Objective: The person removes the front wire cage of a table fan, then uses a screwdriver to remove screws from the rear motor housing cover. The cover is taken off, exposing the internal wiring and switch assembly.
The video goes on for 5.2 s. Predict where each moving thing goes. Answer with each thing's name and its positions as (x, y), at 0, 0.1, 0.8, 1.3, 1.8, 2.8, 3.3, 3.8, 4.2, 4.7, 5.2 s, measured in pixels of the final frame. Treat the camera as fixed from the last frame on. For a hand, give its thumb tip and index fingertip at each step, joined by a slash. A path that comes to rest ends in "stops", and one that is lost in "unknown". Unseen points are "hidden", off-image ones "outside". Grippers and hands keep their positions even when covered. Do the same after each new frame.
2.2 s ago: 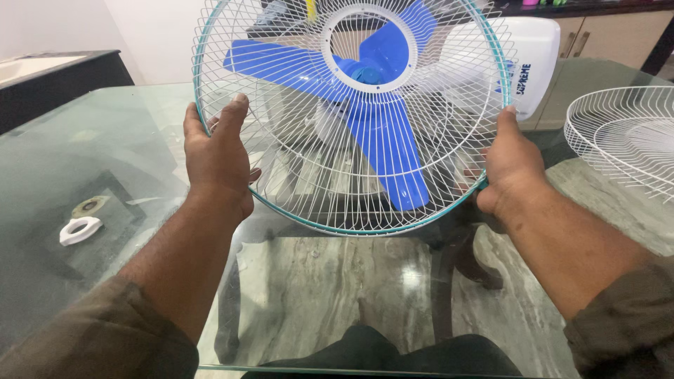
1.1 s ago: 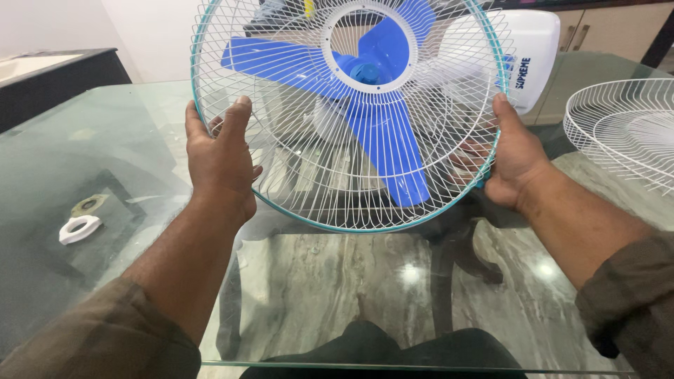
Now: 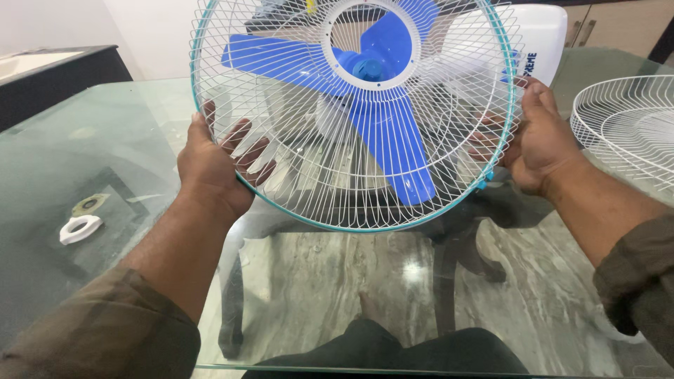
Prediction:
white wire fan cage with teal rim: (360, 79) (360, 79) (361, 78) (365, 83) (365, 81) (365, 89) (365, 86) (370, 85) (376, 86) (367, 82) (373, 81)
left hand: (197, 119)/(214, 106) (196, 118)/(215, 104) (196, 115)/(216, 101) (199, 116)/(227, 116) (200, 120)/(224, 110) (184, 99)/(233, 110) (178, 85)/(228, 109) (226, 101)/(247, 113) (236, 103)/(252, 108) (228, 100)/(247, 118) (239, 100)/(248, 111)
right hand: (534, 83)/(511, 79) (537, 80)/(505, 83) (519, 64)/(508, 77) (545, 78)/(500, 78) (535, 76)/(478, 91) (513, 84)/(464, 98) (513, 84)/(463, 103) (526, 91)/(467, 102) (522, 96)/(467, 107) (516, 82)/(456, 99) (522, 88)/(467, 106)

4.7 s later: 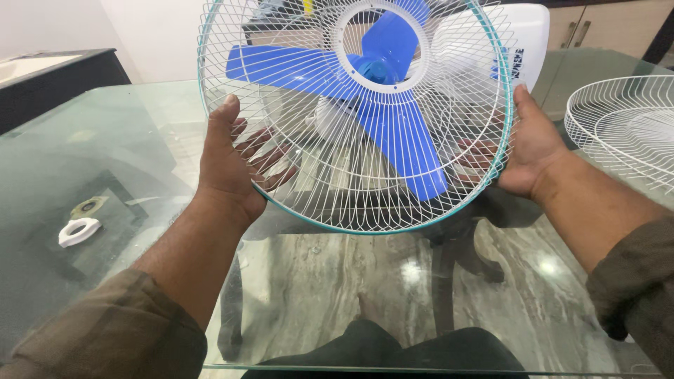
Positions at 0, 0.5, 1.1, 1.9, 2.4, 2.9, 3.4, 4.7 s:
white wire fan cage with teal rim: (368, 82) (374, 81) (372, 82) (377, 84) (376, 87) (370, 82) (359, 81) (341, 86)
left hand: (230, 101)/(248, 119) (241, 100)/(250, 111) (238, 95)/(245, 107) (246, 105)/(251, 116) (242, 107)/(250, 116) (308, 141)/(235, 159) (295, 150)/(220, 156) (273, 164)/(227, 169)
right hand: (515, 81)/(456, 98) (521, 87)/(466, 105) (521, 87)/(464, 106) (509, 91)/(465, 104) (498, 94)/(460, 109) (497, 102)/(463, 115) (480, 107)/(446, 121) (478, 100)/(458, 120)

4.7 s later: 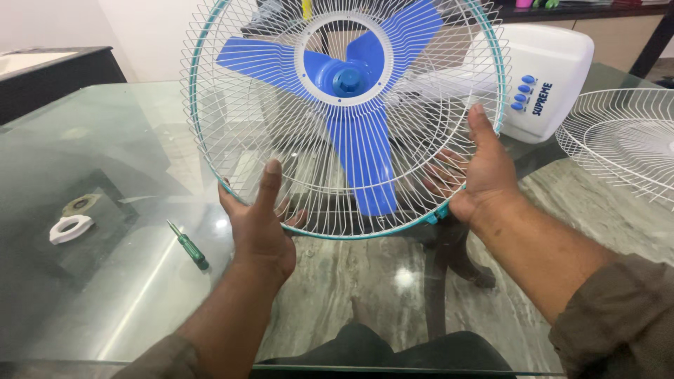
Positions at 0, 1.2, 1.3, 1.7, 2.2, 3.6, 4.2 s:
left hand: (274, 167)/(226, 169) (292, 172)/(226, 176) (291, 171)/(228, 175) (293, 170)/(231, 174) (293, 171)/(230, 180) (290, 172)/(231, 178) (232, 186)/(255, 168)
right hand: (478, 109)/(457, 128) (507, 44)/(456, 73) (532, 44)/(458, 75) (503, 58)/(467, 83) (511, 34)/(458, 57) (516, 105)/(440, 108) (507, 122)/(442, 122)

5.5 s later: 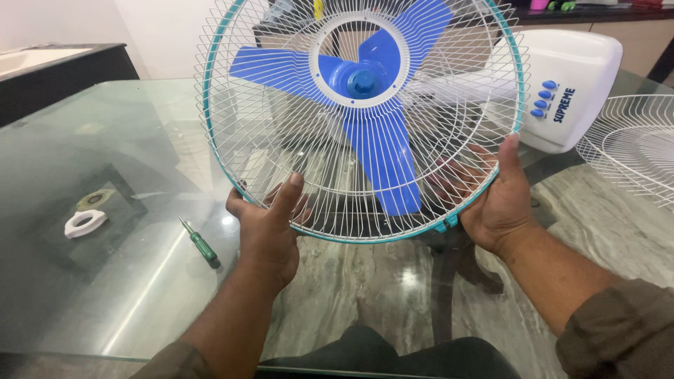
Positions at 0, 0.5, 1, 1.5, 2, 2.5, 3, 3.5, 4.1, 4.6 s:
white wire fan cage with teal rim: (360, 93) (338, 95) (348, 90) (344, 99) (341, 101) (320, 75) (119, 40) (45, 82) (99, 139) (126, 140)
left hand: (296, 183)/(244, 185) (258, 175)/(237, 189) (267, 171)/(242, 185) (253, 177)/(254, 185) (216, 161)/(238, 181) (176, 144)/(192, 192) outside/(49, 217) (1, 245)/(27, 255) (49, 177)/(64, 178) (98, 153)/(116, 193)
right hand: (518, 134)/(451, 138) (474, 158)/(443, 147) (493, 145)/(450, 142) (487, 144)/(451, 138) (482, 147)/(479, 132) (510, 140)/(449, 134) (499, 142)/(489, 134) (495, 144)/(496, 134) (488, 147)/(497, 138) (481, 149)/(493, 137)

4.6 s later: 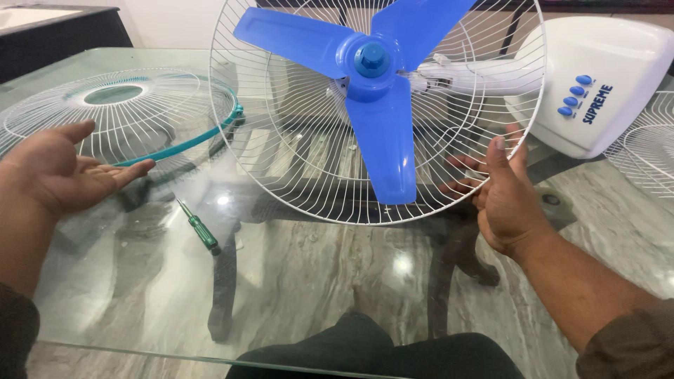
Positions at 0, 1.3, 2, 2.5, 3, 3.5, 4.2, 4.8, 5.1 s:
white wire fan cage with teal rim: (114, 114) (118, 131) stops
white table fan with blue blades: (434, 76) (419, 87) (424, 78) (433, 90) (402, 106) (391, 111) (348, 108) (359, 119) (359, 119)
green-handled screwdriver: (198, 225) (375, 212) (520, 153) (655, 134) (408, 190) (508, 145) (447, 164) (434, 176) (341, 216)
left hand: (83, 126)/(104, 170) (347, 203)/(335, 205) (286, 197)/(289, 193) (328, 187)/(336, 176) (337, 145)/(304, 108) (355, 193)/(338, 161) (289, 165)/(271, 144) (281, 198)/(262, 177) (270, 198)/(271, 186)
right hand: (499, 137)/(509, 124) (372, 235)/(379, 190) (459, 162)/(509, 143) (543, 142)/(643, 113) (390, 220)/(406, 187) (451, 164)/(490, 146) (419, 193)/(434, 180) (428, 191)/(425, 191) (334, 228)/(333, 234)

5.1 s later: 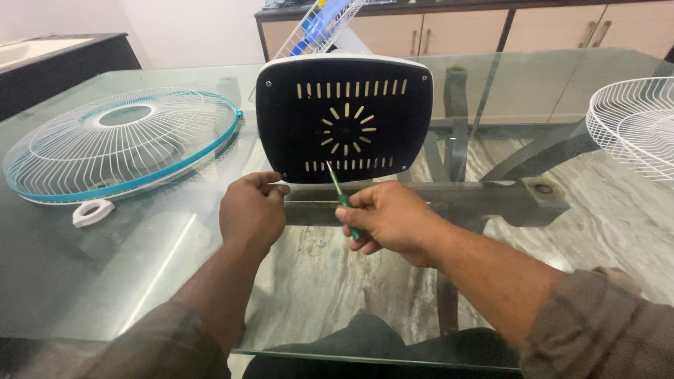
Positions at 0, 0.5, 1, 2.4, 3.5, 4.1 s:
green-handled screwdriver: (343, 199) (309, 205) (313, 207) (309, 208) stops
left hand: (277, 188)/(278, 177) (289, 185)/(279, 154) (302, 176)/(310, 154) (295, 175)/(300, 156) (302, 188)/(306, 194) (303, 186)/(304, 192)
right hand: (337, 211)/(337, 218) (307, 204)/(301, 214) (317, 202)/(302, 210) (310, 203)/(303, 210) (298, 205)/(296, 211) (305, 207)/(296, 214)

